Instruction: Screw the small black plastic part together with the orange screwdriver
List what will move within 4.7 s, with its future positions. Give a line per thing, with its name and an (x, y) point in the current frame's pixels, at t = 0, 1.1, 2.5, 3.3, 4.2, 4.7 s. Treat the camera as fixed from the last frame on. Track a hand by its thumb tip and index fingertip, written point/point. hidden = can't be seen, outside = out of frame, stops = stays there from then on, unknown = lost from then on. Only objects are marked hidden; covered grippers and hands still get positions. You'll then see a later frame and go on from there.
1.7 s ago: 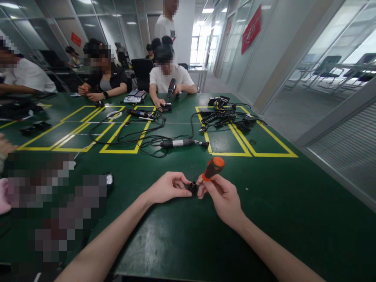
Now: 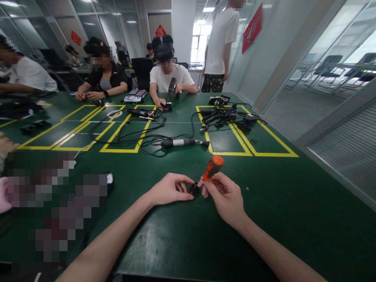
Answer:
left hand: (196, 200)/(196, 188) (196, 199)/(197, 189) (196, 200)/(197, 189) (196, 199)/(197, 188) (194, 192)/(192, 177) (197, 202)/(199, 189)

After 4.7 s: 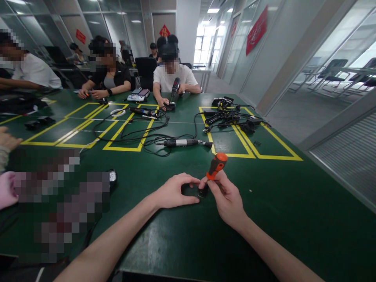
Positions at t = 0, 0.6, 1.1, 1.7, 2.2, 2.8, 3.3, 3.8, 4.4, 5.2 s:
orange and black screwdriver: (214, 168) (212, 169) (212, 168) (217, 177) (207, 174) hidden hidden (201, 163) (206, 157) (201, 165)
small black plastic part: (203, 190) (204, 191) (204, 194) (204, 193) (204, 192) (216, 195) (212, 195) (207, 193) (205, 191) (204, 192)
left hand: (199, 203)/(201, 189) (201, 177)/(208, 149) (210, 176)/(226, 155) (212, 186)/(229, 169) (208, 181)/(223, 168) (214, 190)/(230, 179) (216, 181)/(231, 169) (206, 163)/(206, 163) (208, 160)/(206, 161) (205, 170)/(203, 167)
right hand: (208, 180)/(203, 188) (207, 180)/(201, 184) (204, 184)/(201, 181) (206, 182)/(202, 187) (203, 181)/(200, 186) (202, 195)/(198, 192) (200, 196)/(196, 191) (197, 197)/(193, 192) (196, 196)/(193, 191) (194, 194)/(193, 190)

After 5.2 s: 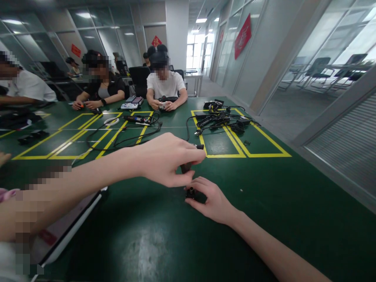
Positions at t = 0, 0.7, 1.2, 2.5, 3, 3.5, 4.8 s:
orange and black screwdriver: (186, 168) (189, 168) (190, 169) hidden hidden (201, 167) (196, 171)
left hand: (191, 173)/(188, 170) (191, 175)/(196, 169) (194, 174)/(198, 172) (218, 158)/(220, 160) (211, 158)/(228, 172) (205, 164)/(212, 159) (201, 168)/(210, 164)
right hand: (186, 198)/(185, 195) (190, 197)/(187, 193) (191, 196)/(189, 193) (195, 195)/(190, 190) (190, 193)/(190, 190) (193, 191)/(190, 187) (191, 191)/(192, 185)

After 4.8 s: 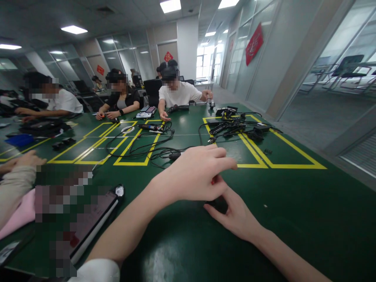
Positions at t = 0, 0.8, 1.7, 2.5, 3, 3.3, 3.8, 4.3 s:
right hand: (207, 202)/(208, 196) (205, 202)/(205, 191) (206, 201)/(205, 194) (209, 200)/(207, 195) stops

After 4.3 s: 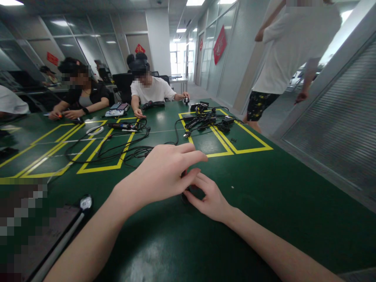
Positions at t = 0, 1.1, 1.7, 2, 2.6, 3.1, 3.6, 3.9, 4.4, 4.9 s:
left hand: (193, 167)/(202, 165) (192, 167)/(201, 162) (191, 168)/(202, 164) (190, 163)/(200, 161) (190, 169)/(200, 164) (188, 169)/(206, 163) (187, 167)/(208, 156) (189, 169)/(208, 159) (189, 169)/(206, 161) (189, 170)/(205, 162)

